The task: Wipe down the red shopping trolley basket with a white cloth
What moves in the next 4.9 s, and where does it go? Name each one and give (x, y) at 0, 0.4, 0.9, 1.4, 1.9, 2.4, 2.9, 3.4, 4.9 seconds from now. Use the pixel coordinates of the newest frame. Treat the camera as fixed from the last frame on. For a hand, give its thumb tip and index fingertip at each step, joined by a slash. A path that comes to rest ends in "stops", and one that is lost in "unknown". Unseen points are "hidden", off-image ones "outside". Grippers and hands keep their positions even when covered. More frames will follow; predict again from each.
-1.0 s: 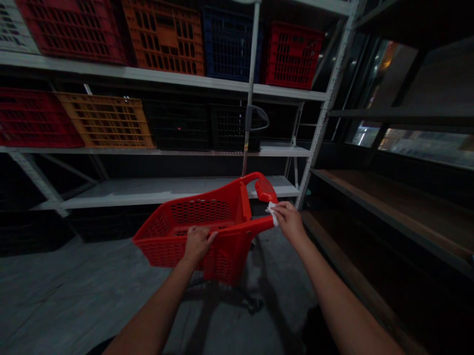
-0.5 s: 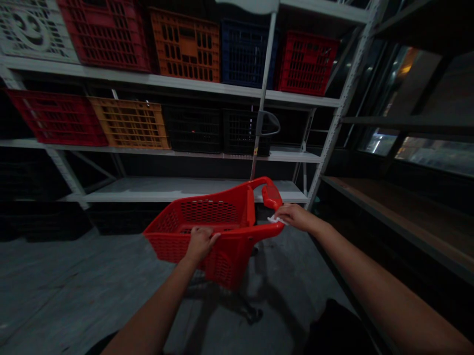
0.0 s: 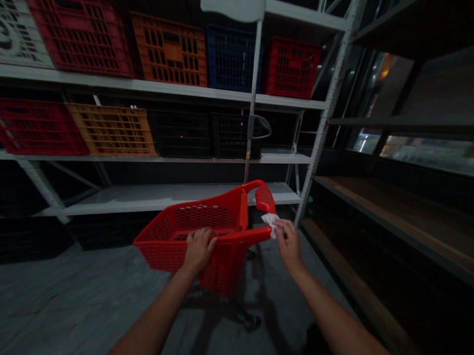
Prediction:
red shopping trolley: (212, 235) (213, 232) (212, 232) (213, 231) (213, 231) (219, 231) (223, 233) stops
white cloth: (270, 223) (269, 227) (270, 232) (252, 233) (258, 219) (262, 207) (268, 211) (252, 231) (233, 216)
left hand: (218, 236)/(217, 234) (251, 225)/(248, 233) (239, 232)/(239, 240) (234, 235)/(235, 243) (230, 237)/(232, 245) (222, 239)/(225, 248) (210, 238)/(214, 248) (249, 243)/(237, 246) (225, 233)/(219, 240)
right hand: (278, 227)/(271, 224) (273, 231)/(270, 228) (273, 231)/(269, 227) (259, 236)/(251, 241) (249, 240)/(246, 244) (267, 212)/(261, 211) (272, 219)/(264, 212) (257, 251)/(248, 240) (241, 213)/(237, 220)

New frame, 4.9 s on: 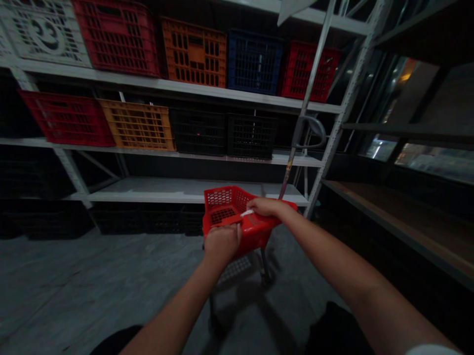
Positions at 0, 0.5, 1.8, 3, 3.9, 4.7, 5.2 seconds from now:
white cloth: (247, 212) (243, 213) (273, 216) (268, 221) (245, 213) (249, 222) (272, 221)
left hand: (240, 226)/(233, 233) (237, 225)/(229, 232) (220, 225)/(212, 233) (207, 225)/(203, 227) (247, 229)/(242, 214) (234, 224)/(237, 214) (229, 225)/(233, 215)
right hand: (254, 210)/(250, 216) (252, 210)/(248, 215) (273, 231)/(264, 216) (274, 224)/(268, 216) (251, 213)/(248, 215) (245, 240)/(236, 235) (278, 226)/(273, 227)

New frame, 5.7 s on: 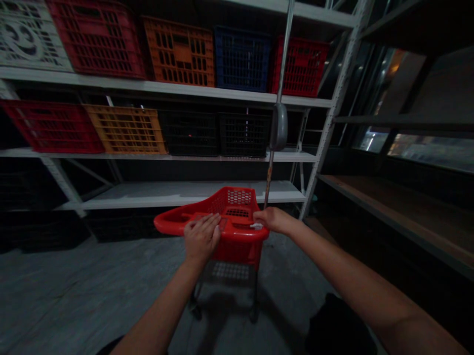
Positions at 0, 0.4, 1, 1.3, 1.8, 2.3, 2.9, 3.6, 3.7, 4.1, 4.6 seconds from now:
red shopping trolley: (226, 226) (226, 227) (225, 227) (227, 226) (230, 223) (229, 223) (229, 227) (238, 234) (239, 234) (241, 230) (245, 230)
white cloth: (256, 226) (257, 227) (250, 228) (259, 223) (251, 237) (262, 235) (257, 229) (267, 229) (251, 230) (242, 233) (237, 231)
left hand: (217, 228)/(223, 218) (218, 228)/(223, 218) (216, 227)/(222, 218) (216, 226)/(222, 218) (215, 226)/(221, 217) (218, 225)/(222, 217) (211, 229)/(217, 221) (197, 226)/(200, 221) (213, 235)/(215, 232) (219, 238)/(212, 247) (210, 231)/(204, 242)
right hand: (258, 222)/(256, 225) (263, 225)/(253, 228) (255, 228)/(253, 231) (269, 227)/(263, 229) (251, 251)/(242, 245) (266, 245)/(258, 243) (268, 233)/(259, 232) (272, 234)/(267, 226) (261, 237)/(254, 228) (252, 243)/(240, 232) (242, 244)/(230, 233)

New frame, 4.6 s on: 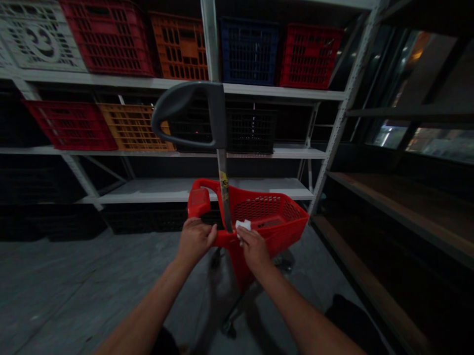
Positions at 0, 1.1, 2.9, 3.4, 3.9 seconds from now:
red shopping trolley: (252, 227) (250, 236) (246, 244) (245, 248) (244, 249)
white cloth: (243, 228) (215, 215) hidden hidden (221, 206)
left hand: (216, 227)/(210, 238) (206, 226)/(199, 231) (195, 238)/(185, 245) stops
right hand: (249, 241)/(236, 229) (218, 221)/(212, 221) unknown

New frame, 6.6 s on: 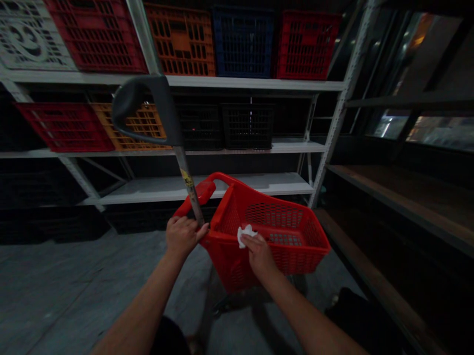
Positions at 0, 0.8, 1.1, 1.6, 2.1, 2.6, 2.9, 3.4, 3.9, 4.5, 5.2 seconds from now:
red shopping trolley: (256, 235) (251, 225) stops
white cloth: (246, 235) (235, 260) (241, 289) (244, 286) (248, 283) (252, 279) (254, 272) (247, 274) (238, 274) (250, 265) (259, 262)
left hand: (206, 225)/(197, 229) (230, 253)/(231, 249) (248, 280)/(248, 282) unknown
right hand: (251, 245)/(237, 238) (246, 272)/(239, 270) (251, 271)/(252, 270) (253, 215)/(256, 217) (253, 218)/(256, 220) (257, 277)/(256, 269) (262, 266)/(266, 271) (258, 275)/(259, 288) (250, 266)/(246, 265) (251, 259)/(251, 265) (282, 242)/(281, 245)

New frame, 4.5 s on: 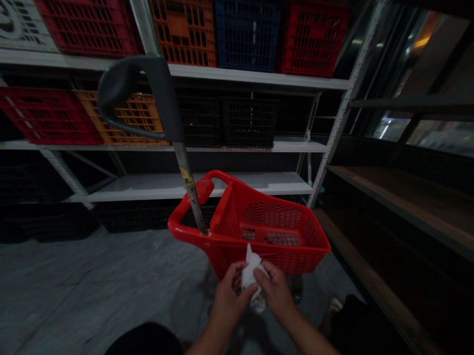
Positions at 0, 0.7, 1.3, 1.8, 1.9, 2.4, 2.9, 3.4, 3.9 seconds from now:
white cloth: (253, 275) (262, 270) (280, 280) (276, 299) (270, 291) (258, 285) (256, 287) (248, 287) (228, 239)
left hand: (252, 283)/(246, 270) (238, 276)/(242, 268) (228, 275)/(231, 286) (260, 290)/(261, 292) (251, 277)/(257, 281) (236, 268)/(226, 252) (253, 298)/(256, 275) (229, 275)/(234, 261) (204, 225)/(200, 230)
right hand: (255, 268)/(255, 275) (288, 249)/(285, 251) (298, 244)/(296, 249) (274, 253)/(272, 255) (288, 238)/(277, 243) (278, 276)/(272, 260) (266, 282)/(261, 283) (256, 278)/(239, 276) (234, 246)/(222, 234)

